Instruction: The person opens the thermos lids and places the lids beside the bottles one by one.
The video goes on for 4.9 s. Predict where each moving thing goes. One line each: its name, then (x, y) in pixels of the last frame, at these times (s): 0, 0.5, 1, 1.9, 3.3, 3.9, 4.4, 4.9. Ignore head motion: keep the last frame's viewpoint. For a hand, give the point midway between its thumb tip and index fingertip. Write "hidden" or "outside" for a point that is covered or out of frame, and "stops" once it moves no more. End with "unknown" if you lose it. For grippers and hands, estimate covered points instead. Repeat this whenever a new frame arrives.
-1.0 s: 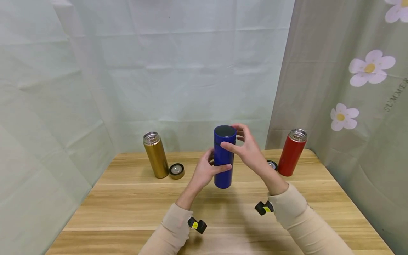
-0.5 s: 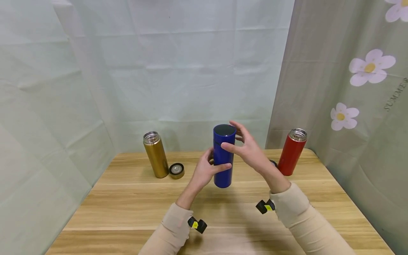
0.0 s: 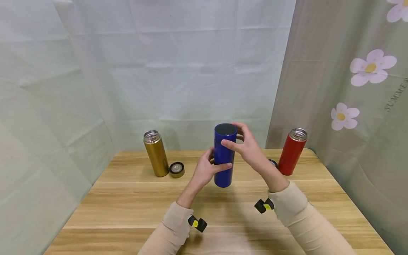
blue thermos bottle: (224, 163) (224, 164) (224, 163) (221, 159) (173, 148) (147, 157) (144, 168) (144, 172)
blue thermos lid: (226, 132) (227, 132) (231, 128) (236, 127) (220, 144) (194, 159) (177, 174) (171, 184)
left hand: (220, 154) (220, 154) (220, 154) (216, 151) (167, 142) (140, 151) (136, 163) (136, 167)
right hand: (220, 132) (220, 131) (225, 124) (231, 125) (213, 143) (186, 159) (169, 175) (164, 185)

